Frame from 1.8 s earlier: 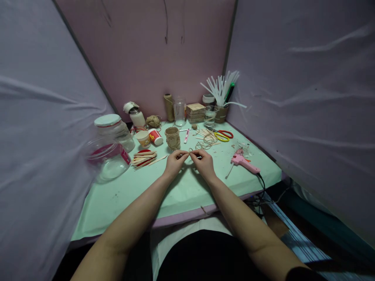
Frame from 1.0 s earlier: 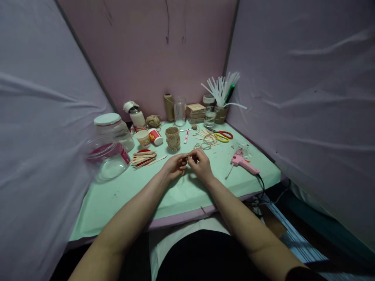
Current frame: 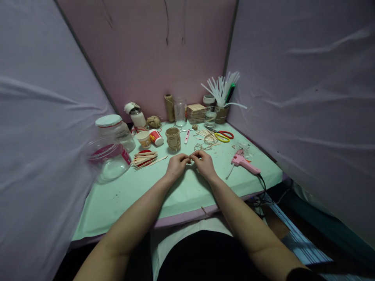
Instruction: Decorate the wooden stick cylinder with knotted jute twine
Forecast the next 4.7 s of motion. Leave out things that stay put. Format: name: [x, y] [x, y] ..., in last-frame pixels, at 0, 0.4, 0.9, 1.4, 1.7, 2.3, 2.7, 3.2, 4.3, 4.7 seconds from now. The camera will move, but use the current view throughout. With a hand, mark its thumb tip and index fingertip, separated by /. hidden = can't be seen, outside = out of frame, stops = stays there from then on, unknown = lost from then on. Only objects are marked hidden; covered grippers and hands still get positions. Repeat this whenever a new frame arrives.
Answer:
right hand: [192, 155]/[192, 157] [195, 151]/[196, 154] [192, 154]/[193, 157] [193, 152]/[194, 155] [193, 154]/[194, 149] [192, 153]/[191, 155] [192, 152]/[193, 156] [194, 153]/[191, 156] [191, 155]/[189, 155] [193, 153]/[192, 156]

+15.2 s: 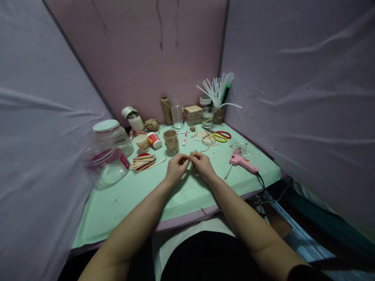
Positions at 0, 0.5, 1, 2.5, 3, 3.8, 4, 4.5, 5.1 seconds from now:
right hand: [188, 156]/[190, 160] [187, 157]/[189, 158] [188, 155]/[190, 158] [195, 153]/[195, 156] [190, 160]/[184, 154] [190, 156]/[190, 159] stops

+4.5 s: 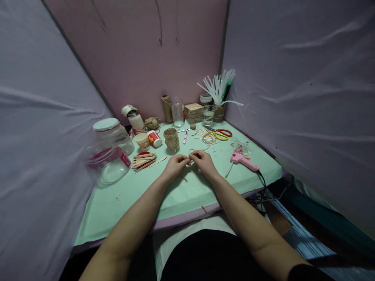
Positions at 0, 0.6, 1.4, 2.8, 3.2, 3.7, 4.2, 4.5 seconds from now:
left hand: [193, 159]/[191, 162] [192, 160]/[192, 160] [190, 155]/[189, 161] [184, 153]/[186, 153] [186, 156]/[188, 155] [189, 158]/[190, 160] stops
right hand: [190, 155]/[190, 156] [191, 154]/[192, 157] [191, 153]/[188, 153] [200, 152]/[202, 141] [190, 156]/[188, 155] stops

